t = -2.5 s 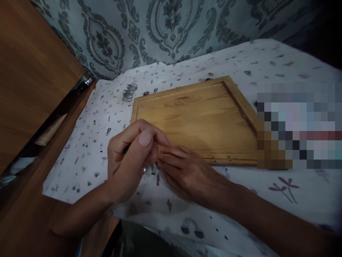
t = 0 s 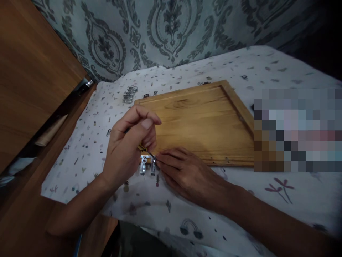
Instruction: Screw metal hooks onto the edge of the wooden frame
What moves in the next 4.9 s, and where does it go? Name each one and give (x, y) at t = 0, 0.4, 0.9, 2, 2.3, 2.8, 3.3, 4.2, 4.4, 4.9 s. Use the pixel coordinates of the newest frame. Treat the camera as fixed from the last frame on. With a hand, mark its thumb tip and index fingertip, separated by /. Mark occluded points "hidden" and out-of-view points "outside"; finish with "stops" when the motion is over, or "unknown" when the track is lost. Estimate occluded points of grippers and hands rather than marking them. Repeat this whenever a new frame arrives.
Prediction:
small yellow and black screwdriver: (142, 148) (140, 145) (136, 139) (145, 146) (150, 146) (154, 149) (144, 145) (148, 148) stops
left hand: (179, 119)/(182, 126) (189, 134)/(194, 130) (186, 124)/(184, 128) (169, 107)/(174, 117) (169, 101)/(181, 121) (189, 111)/(193, 132) (173, 107)/(179, 120) (187, 113)/(190, 122) (188, 116)/(192, 124) (187, 118)/(195, 125)

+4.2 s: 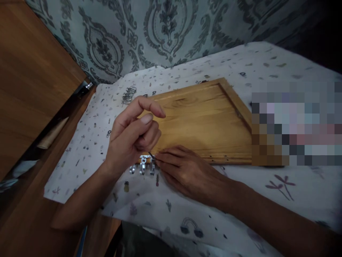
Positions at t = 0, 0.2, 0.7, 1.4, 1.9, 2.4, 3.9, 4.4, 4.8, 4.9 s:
small yellow and black screwdriver: (145, 148) (146, 150) (146, 150) (136, 141) (137, 141) (138, 143) (142, 151) (136, 149) (138, 151) (139, 150)
left hand: (182, 113)/(186, 121) (184, 116)/(188, 123) (183, 118)/(190, 124) (168, 110)/(170, 116) (166, 116)/(170, 119) (170, 119)/(172, 121) (182, 111)/(187, 128) (162, 100)/(167, 123) (160, 106)/(164, 122) (159, 105)/(164, 121)

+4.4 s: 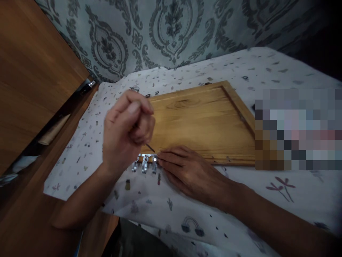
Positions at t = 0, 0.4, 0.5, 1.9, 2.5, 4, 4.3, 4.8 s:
small yellow and black screwdriver: (145, 144) (145, 147) (145, 147) (150, 149) (148, 141) (139, 143) (142, 145) (134, 143)
left hand: (172, 98)/(176, 120) (169, 103)/(172, 120) (167, 103)/(171, 118) (171, 113)/(185, 127) (181, 110)/(180, 110) (158, 93)/(161, 105) (174, 101)/(171, 114) (165, 101)/(163, 111)

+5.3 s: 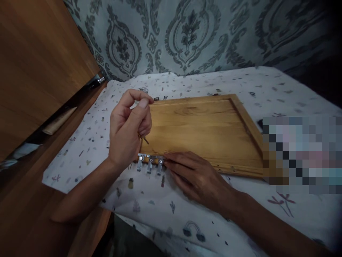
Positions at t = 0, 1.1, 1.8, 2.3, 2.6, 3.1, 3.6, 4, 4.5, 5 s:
small yellow and black screwdriver: (143, 136) (147, 131) (150, 133) (150, 132) (150, 132) (150, 132) hidden hidden hidden hidden
left hand: (178, 98)/(174, 106) (197, 117)/(196, 127) (201, 120)/(199, 131) (200, 121)/(198, 130) (199, 121)/(198, 130) (200, 122)/(200, 129) (185, 113)/(194, 120) (188, 115)/(199, 125) (195, 117)/(204, 127) (206, 120)/(214, 127)
right hand: (198, 172)/(188, 166) (202, 167)/(187, 151) (201, 168)/(184, 153) (203, 167)/(188, 154) (203, 168)/(188, 156) (202, 167)/(187, 158) (202, 168)/(186, 156) (202, 167)/(185, 157) (202, 168)/(186, 158) (201, 168)/(187, 162)

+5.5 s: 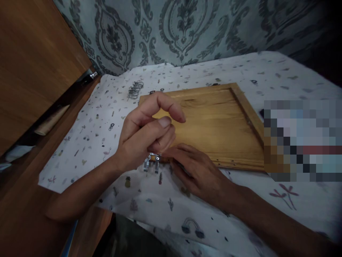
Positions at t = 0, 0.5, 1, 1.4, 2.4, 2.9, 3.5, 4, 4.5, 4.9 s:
small yellow and black screwdriver: hidden hidden (143, 142) (142, 141) hidden hidden (99, 122) stops
left hand: (202, 116)/(203, 122) (199, 113)/(199, 123) (175, 101)/(172, 109) (171, 100)/(168, 108) (129, 88)/(131, 89) (151, 107)/(146, 101) (159, 104)/(155, 98) (158, 102)/(156, 96) (159, 106)/(156, 101) (157, 105)/(155, 101)

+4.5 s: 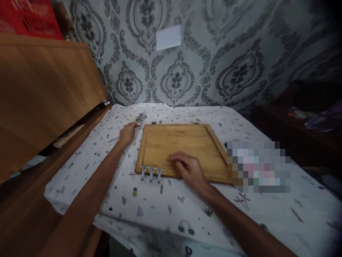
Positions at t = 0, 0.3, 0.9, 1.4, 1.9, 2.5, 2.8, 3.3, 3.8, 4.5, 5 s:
silver metal hook: (138, 125) (137, 125) (137, 126) (138, 125) (173, 149) (176, 173) (174, 172) (176, 172) stops
left hand: (163, 131)/(161, 126) (162, 130)/(160, 126) (161, 130)/(159, 127) (168, 129)/(167, 125) (193, 148)/(192, 151) (187, 157)/(191, 161) (190, 166)/(189, 171) (190, 168)/(191, 173) (192, 171)/(192, 175) stops
right hand: (201, 162)/(193, 164) (201, 162)/(193, 164) (201, 162)/(194, 165) (196, 159)/(192, 155) (206, 153)/(201, 157) (201, 183)/(196, 188) (196, 181)/(192, 188) (193, 181)/(188, 190) (192, 180)/(188, 189) (192, 182)/(186, 192) (191, 181)/(186, 192)

